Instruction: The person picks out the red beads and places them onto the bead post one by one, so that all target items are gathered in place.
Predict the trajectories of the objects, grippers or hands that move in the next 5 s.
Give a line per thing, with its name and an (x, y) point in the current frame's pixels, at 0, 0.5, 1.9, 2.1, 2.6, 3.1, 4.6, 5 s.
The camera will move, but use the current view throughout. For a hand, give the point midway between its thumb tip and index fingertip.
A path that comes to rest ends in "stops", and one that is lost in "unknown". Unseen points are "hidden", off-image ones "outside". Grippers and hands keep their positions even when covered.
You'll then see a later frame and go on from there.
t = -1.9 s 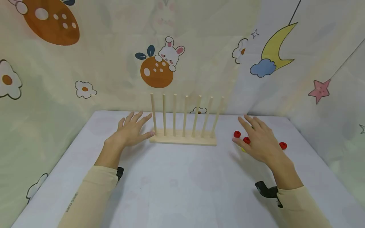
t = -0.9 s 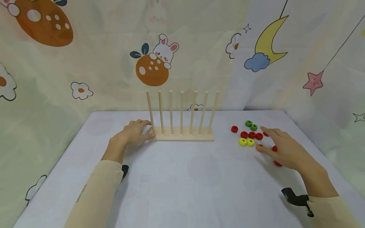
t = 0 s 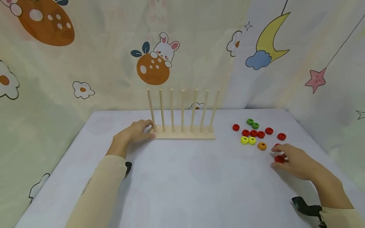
red wooden bead: (279, 160) (274, 158) (226, 139) (220, 136) (204, 127) (187, 116) (151, 88) (153, 107)
right hand: (274, 161) (274, 162) (226, 143) (219, 140) (203, 131) (185, 119) (150, 88) (145, 86)

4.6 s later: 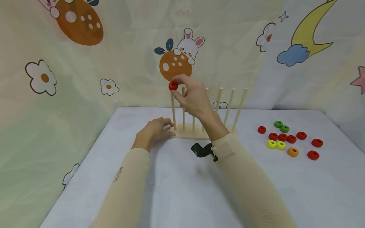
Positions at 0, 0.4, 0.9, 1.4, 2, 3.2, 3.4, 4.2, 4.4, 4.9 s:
red wooden bead: (173, 86) (174, 105) (175, 128) stops
right hand: (172, 86) (168, 85) (172, 90) (185, 104) (199, 122) (234, 128) (241, 126) (252, 128) (255, 129) (260, 128)

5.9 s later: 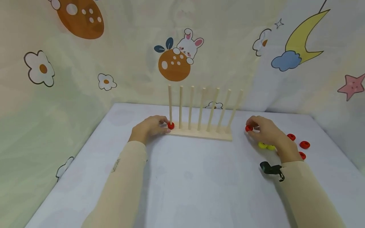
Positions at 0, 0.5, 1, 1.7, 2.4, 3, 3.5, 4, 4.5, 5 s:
red wooden bead: (249, 128) (250, 129) (246, 126) (238, 127) (222, 118) (215, 114) (205, 114) (195, 108) (188, 103) (179, 97)
right hand: (249, 130) (248, 130) (245, 130) (235, 130) (222, 121) (213, 117) (203, 116) (194, 110) (186, 105) (177, 98)

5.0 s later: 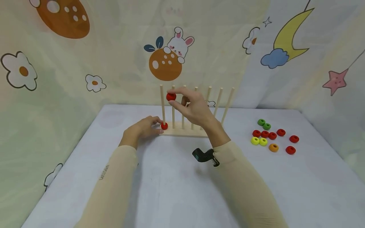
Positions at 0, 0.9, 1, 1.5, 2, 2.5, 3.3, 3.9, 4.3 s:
red wooden bead: (171, 97) (163, 84) (163, 83) (165, 122) stops
right hand: (170, 98) (161, 84) (161, 84) (159, 83) (169, 85) (183, 107) (236, 125) (260, 133) (271, 130)

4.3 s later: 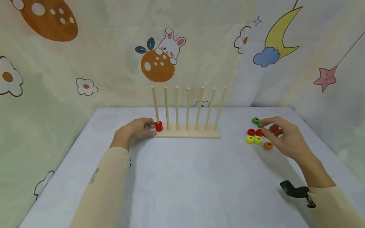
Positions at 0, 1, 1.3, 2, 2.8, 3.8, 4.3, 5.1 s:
red wooden bead: (284, 146) (284, 146) (284, 146) (284, 146) (285, 143) (286, 142) (284, 133) (261, 127)
right hand: (265, 129) (276, 132) (276, 133) (279, 144) (281, 149) (283, 147) (283, 140) (263, 132)

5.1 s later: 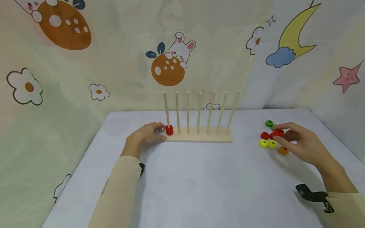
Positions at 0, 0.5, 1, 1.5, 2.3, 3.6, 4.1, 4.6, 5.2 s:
red wooden bead: (278, 134) (256, 121) (239, 119) (236, 109) (217, 107) (176, 90) (167, 90) (168, 124) (168, 124)
right hand: (278, 136) (254, 125) (238, 121) (236, 110) (216, 110) (173, 92) (163, 90) (159, 93) (171, 113)

